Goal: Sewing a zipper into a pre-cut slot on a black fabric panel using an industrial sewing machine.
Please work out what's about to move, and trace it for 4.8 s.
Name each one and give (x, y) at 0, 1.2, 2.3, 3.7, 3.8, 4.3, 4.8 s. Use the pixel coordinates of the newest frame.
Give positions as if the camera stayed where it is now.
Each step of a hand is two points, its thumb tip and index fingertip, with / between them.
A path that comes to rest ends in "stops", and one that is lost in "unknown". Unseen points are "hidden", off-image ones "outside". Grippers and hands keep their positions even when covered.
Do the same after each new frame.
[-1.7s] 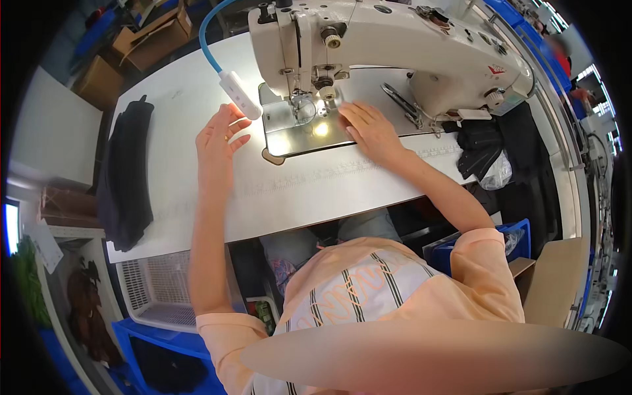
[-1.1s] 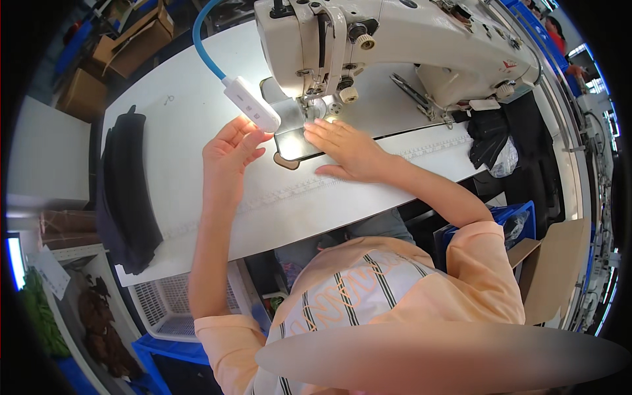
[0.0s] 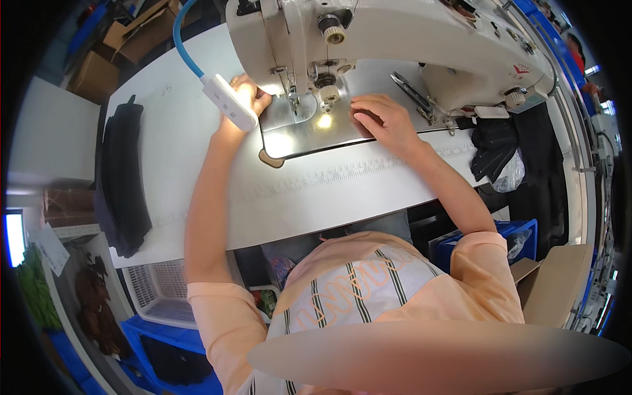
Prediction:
left hand: (265, 100)/(257, 99) (255, 99)/(250, 96) (274, 116)/(268, 124) (168, 89)/(210, 64) (165, 82)/(212, 55) (180, 63)/(206, 62) (180, 60)/(206, 58)
right hand: (358, 117)/(356, 106) (306, 128)/(306, 112) (302, 132)/(299, 115) outside outside outside outside

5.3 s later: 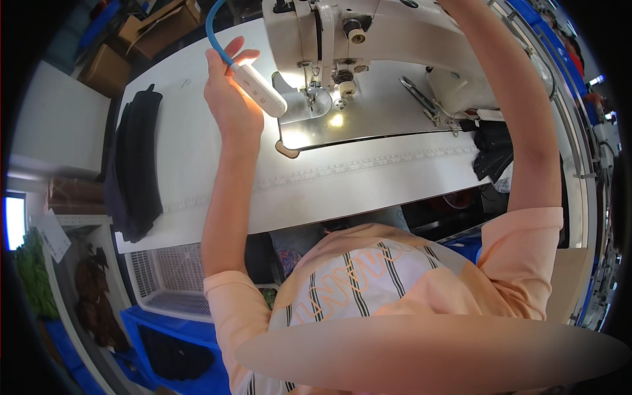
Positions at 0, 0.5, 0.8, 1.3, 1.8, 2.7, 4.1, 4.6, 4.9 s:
black fabric panel with slot: hidden hidden hidden (143, 161) (142, 162) (172, 161) (179, 165) (188, 164) (190, 161)
left hand: (208, 52)/(239, 43) (150, 157)/(131, 147) (132, 147)/(121, 147) (113, 158)/(115, 154) (111, 140)/(107, 142) (136, 146)/(127, 149) (226, 162)/(225, 147) (247, 157)/(241, 137) (252, 152)/(245, 131)
right hand: outside (412, 73)/(397, 34) (306, 200)/(288, 184) (180, 165)/(174, 147) (155, 151)/(164, 135) (175, 159)/(182, 153) (527, 139)/(528, 136) (527, 138)/(528, 136) (552, 142)/(547, 141)

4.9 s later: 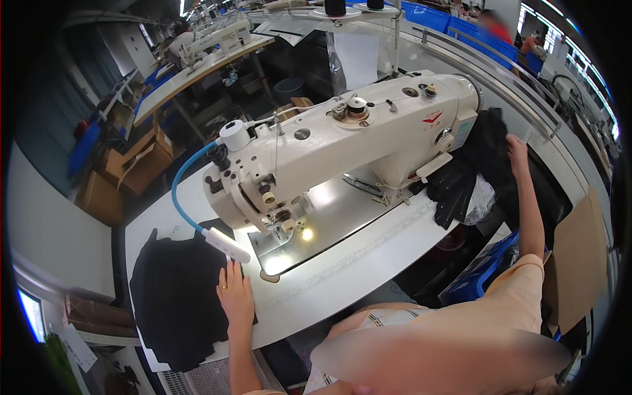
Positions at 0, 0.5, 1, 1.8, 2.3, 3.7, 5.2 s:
black fabric panel with slot: (197, 296) (217, 285) stops
small rectangular black fabric piece: (491, 143) (325, 267) (327, 286) (328, 286) (328, 281) (318, 291) (329, 275)
black zipper: hidden hidden hidden hidden hidden (446, 198) (309, 283)
left hand: (247, 280)/(235, 263) (275, 299)/(268, 278) (310, 329)/(299, 314) (297, 310)/(294, 305) (307, 323)/(302, 311) (293, 286)/(285, 270) (298, 269)/(298, 256)
right hand: (506, 136)/(503, 138) (332, 277)/(323, 271) (371, 294)/(357, 277) (355, 272)/(355, 269) (323, 334)/(301, 304) (453, 184)/(449, 178) (318, 266)/(308, 252)

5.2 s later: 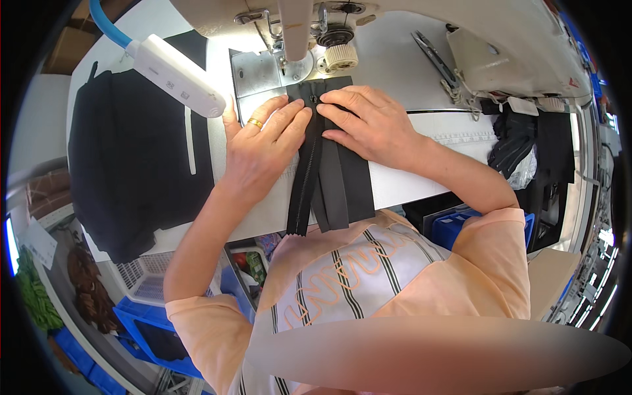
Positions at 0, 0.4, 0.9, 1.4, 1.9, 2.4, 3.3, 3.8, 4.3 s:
black zipper: (307, 158) (308, 157) (304, 156) (303, 155) (302, 153) (316, 149) stops
left hand: (295, 130)/(304, 111) (292, 131)/(299, 115) (289, 126)/(295, 111) (288, 119)/(294, 110) (278, 108)/(294, 96) (282, 107)/(293, 94) (311, 147)/(299, 98) stops
right hand: (328, 135)/(323, 110) (328, 133)/(320, 106) (329, 133)/(317, 103) (330, 131)/(317, 104) (303, 231)/(291, 215) (336, 218)/(326, 206) (318, 114)/(305, 90) (324, 138)/(317, 110) (322, 144)/(314, 110)

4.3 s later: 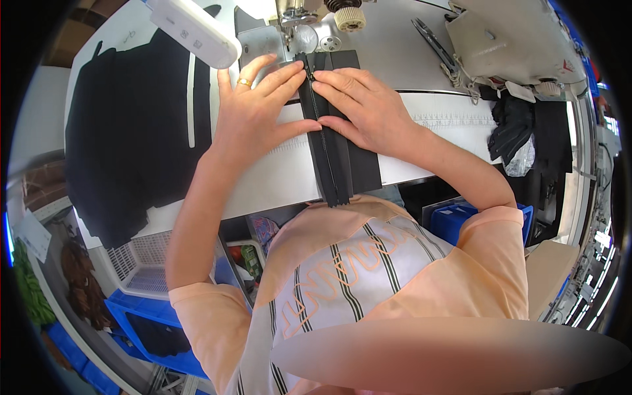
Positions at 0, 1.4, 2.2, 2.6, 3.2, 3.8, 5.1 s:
black fabric panel with slot: (164, 111) (168, 111) (249, 147) (274, 139) (277, 135) (279, 129) hidden
small rectangular black fabric piece: (350, 124) (349, 122) (399, 134) (398, 135) (381, 139) (363, 154) (362, 162)
black zipper: (322, 128) (323, 124) (378, 130) (377, 131) (357, 136) (318, 127) (318, 126)
left hand: (311, 122)/(301, 74) (208, 178)/(188, 154) (277, 215)/(280, 193) (293, 201)/(306, 179) (293, 203)/(306, 173) (300, 208)/(314, 179) unknown
right hand: (324, 122)/(317, 86) (328, 113)/(319, 80) (385, 120)/(386, 90) (385, 120)/(382, 88) (364, 124)/(359, 91) (338, 119)/(330, 93) (340, 115)/(332, 92)

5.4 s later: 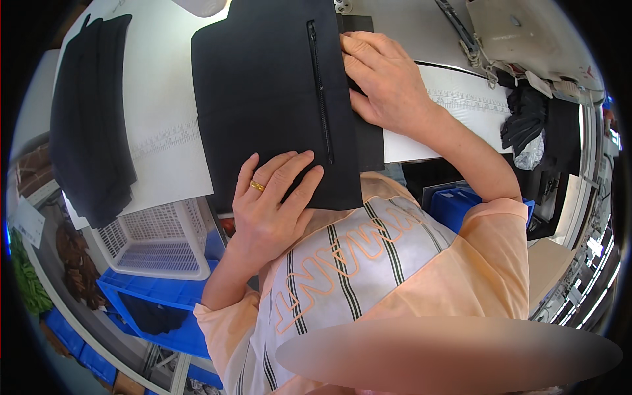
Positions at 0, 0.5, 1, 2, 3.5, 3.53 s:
small rectangular black fabric piece: (368, 135) (366, 134) (365, 134) (366, 132) (366, 122) (366, 123)
left hand: (291, 199)/(314, 171) (302, 125)/(300, 103) (296, 61)/(301, 43) (309, 71)/(304, 41) stops

